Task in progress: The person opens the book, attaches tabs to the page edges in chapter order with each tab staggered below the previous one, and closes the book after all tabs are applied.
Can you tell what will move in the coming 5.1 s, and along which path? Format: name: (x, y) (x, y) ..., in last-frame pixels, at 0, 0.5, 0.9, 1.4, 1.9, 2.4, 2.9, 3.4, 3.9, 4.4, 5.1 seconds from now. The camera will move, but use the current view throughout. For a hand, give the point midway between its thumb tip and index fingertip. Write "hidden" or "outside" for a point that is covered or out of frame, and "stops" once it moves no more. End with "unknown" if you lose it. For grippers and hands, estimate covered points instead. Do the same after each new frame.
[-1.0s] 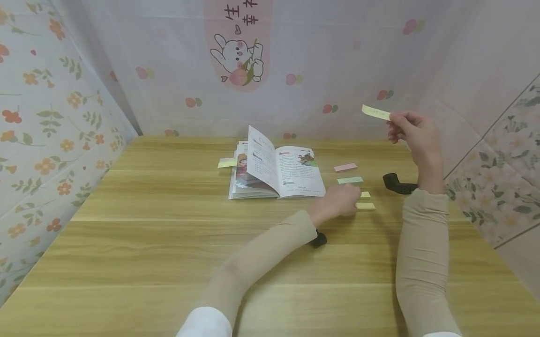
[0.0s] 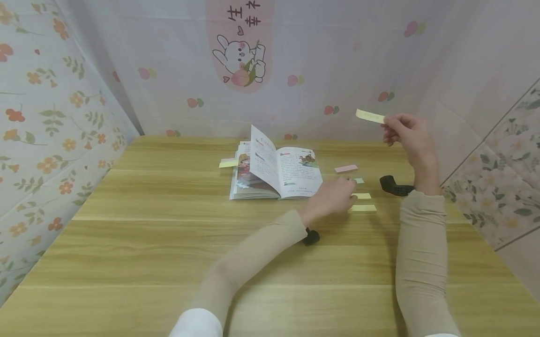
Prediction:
yellow sticky tab: (370, 116) (360, 119) (347, 126) (340, 135) (331, 149) (325, 164) (326, 171) (327, 174) stops
left hand: (355, 197) (329, 174) (313, 171) (304, 169) (301, 172) (302, 174) (307, 173) (312, 175) (315, 177) (318, 181) (317, 184)
right hand: (387, 121) (376, 123) (364, 129) (357, 137) (348, 151) (341, 164) (341, 170) (342, 172) (342, 175) stops

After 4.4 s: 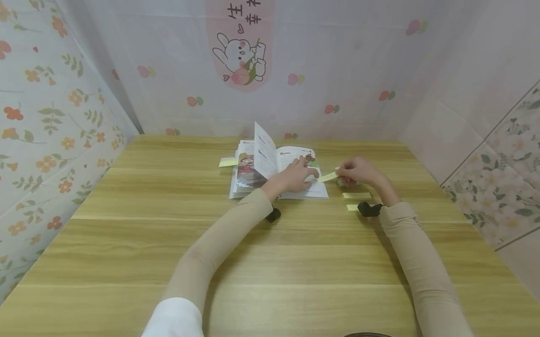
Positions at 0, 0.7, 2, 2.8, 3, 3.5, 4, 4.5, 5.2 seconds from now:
left hand: (318, 180) (318, 183) (315, 184) (315, 184) (315, 185) (313, 181) (300, 172) (287, 167) (265, 168)
right hand: (343, 176) (344, 176) (323, 180) (326, 180) (326, 180) (324, 180) (321, 171) (316, 171) (299, 176)

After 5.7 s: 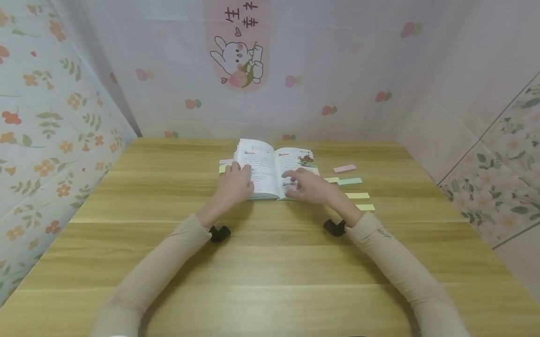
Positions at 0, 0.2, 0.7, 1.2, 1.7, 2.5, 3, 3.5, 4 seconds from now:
left hand: (250, 176) (246, 181) (239, 188) (236, 189) (235, 192) (238, 175) (243, 163) (256, 159) (277, 164)
right hand: (287, 185) (284, 188) (275, 192) (270, 192) (269, 190) (270, 189) (265, 187) (263, 171) (273, 156)

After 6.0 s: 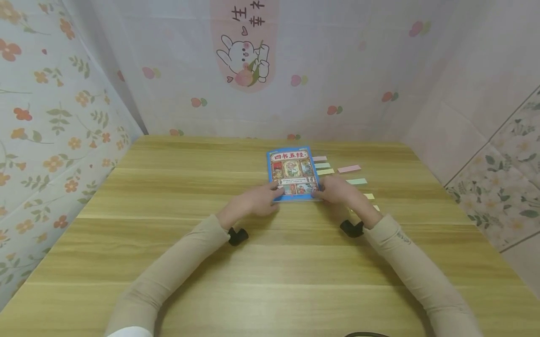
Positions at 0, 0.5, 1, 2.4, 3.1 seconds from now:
blue-covered picture book: (293, 174) (289, 175) (280, 174) (267, 163) (268, 160)
left hand: (286, 197) (282, 198) (274, 196) (259, 183) (262, 174)
right hand: (321, 197) (316, 203) (307, 200) (291, 188) (292, 178)

